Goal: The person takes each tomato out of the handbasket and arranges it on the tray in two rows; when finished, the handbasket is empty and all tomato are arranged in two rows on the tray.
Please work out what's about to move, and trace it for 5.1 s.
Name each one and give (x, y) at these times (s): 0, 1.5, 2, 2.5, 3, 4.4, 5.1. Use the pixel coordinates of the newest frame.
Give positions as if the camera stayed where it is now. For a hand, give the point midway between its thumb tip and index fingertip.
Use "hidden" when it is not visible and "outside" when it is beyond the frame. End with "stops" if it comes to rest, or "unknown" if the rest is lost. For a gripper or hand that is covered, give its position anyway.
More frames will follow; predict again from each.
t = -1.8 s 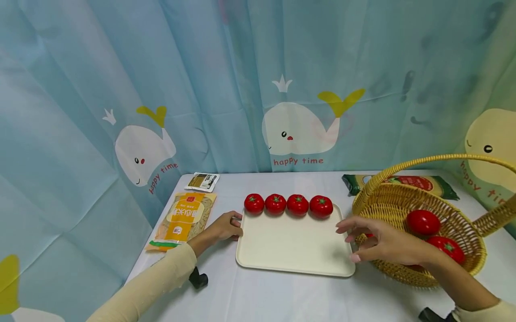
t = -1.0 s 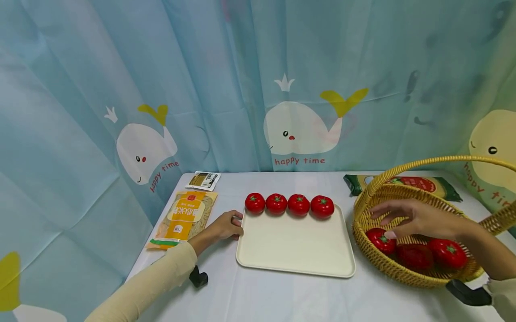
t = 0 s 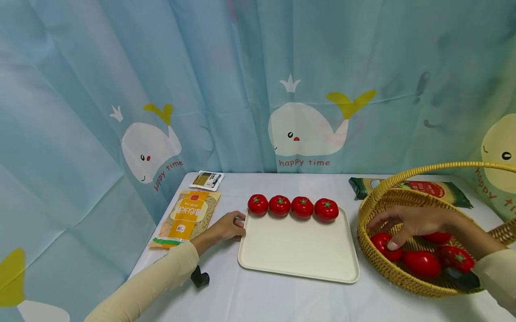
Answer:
red tomato: (386, 247) (386, 245) (386, 239) (388, 236) (394, 237) (375, 249) (346, 249)
right hand: (389, 235) (391, 242) (390, 235) (394, 230) (399, 229) (378, 243) (354, 251)

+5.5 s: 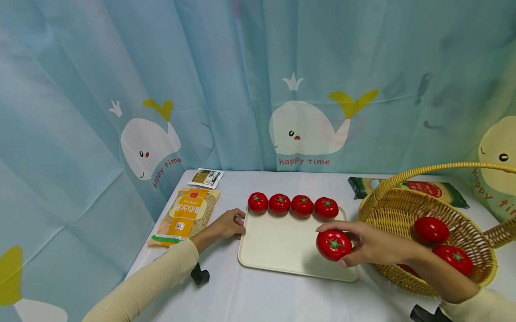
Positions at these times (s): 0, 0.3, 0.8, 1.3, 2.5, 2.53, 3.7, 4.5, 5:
red tomato: (334, 244) (324, 243) (309, 239) (301, 233) (282, 228) (282, 228) (265, 231) (261, 228) (261, 228)
right hand: (339, 247) (329, 246) (313, 241) (305, 235) (286, 229) (286, 229) (272, 231) (269, 229) (268, 229)

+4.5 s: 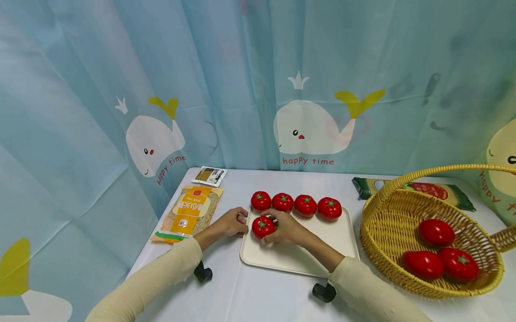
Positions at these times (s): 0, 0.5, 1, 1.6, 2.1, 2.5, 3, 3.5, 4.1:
right hand: (271, 228) (270, 228) (271, 227) (279, 222) (299, 224) (326, 229) (369, 234) (411, 216) (433, 214)

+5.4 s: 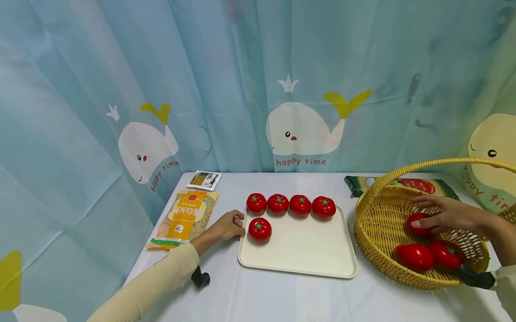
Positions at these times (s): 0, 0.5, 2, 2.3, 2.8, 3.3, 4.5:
red tomato: (422, 225) (420, 225) (419, 219) (415, 215) (413, 210) (413, 210) (409, 221)
right hand: (425, 213) (423, 212) (421, 216) (418, 213) (415, 208) (415, 207) (415, 219)

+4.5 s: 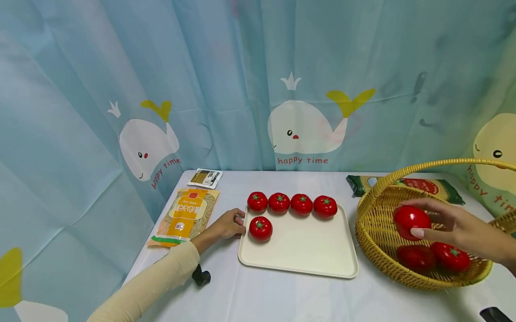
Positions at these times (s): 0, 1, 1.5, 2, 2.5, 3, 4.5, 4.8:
red tomato: (412, 222) (386, 236) (368, 240) (351, 245) (339, 247) (325, 244) (304, 240) (301, 235)
right hand: (417, 220) (393, 231) (371, 235) (357, 241) (344, 244) (329, 239) (310, 238) (308, 234)

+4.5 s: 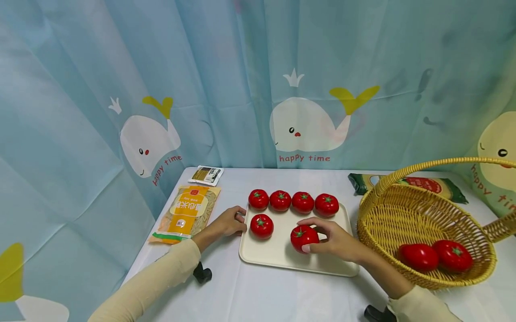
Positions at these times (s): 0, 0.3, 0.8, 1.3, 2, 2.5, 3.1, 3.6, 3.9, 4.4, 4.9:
red tomato: (305, 239) (302, 234) (296, 229) (292, 228) (290, 226) stops
right hand: (311, 236) (310, 232) (304, 227) (301, 226) (297, 225) (297, 226) (298, 226) (300, 226) (302, 224) (311, 219) (331, 230)

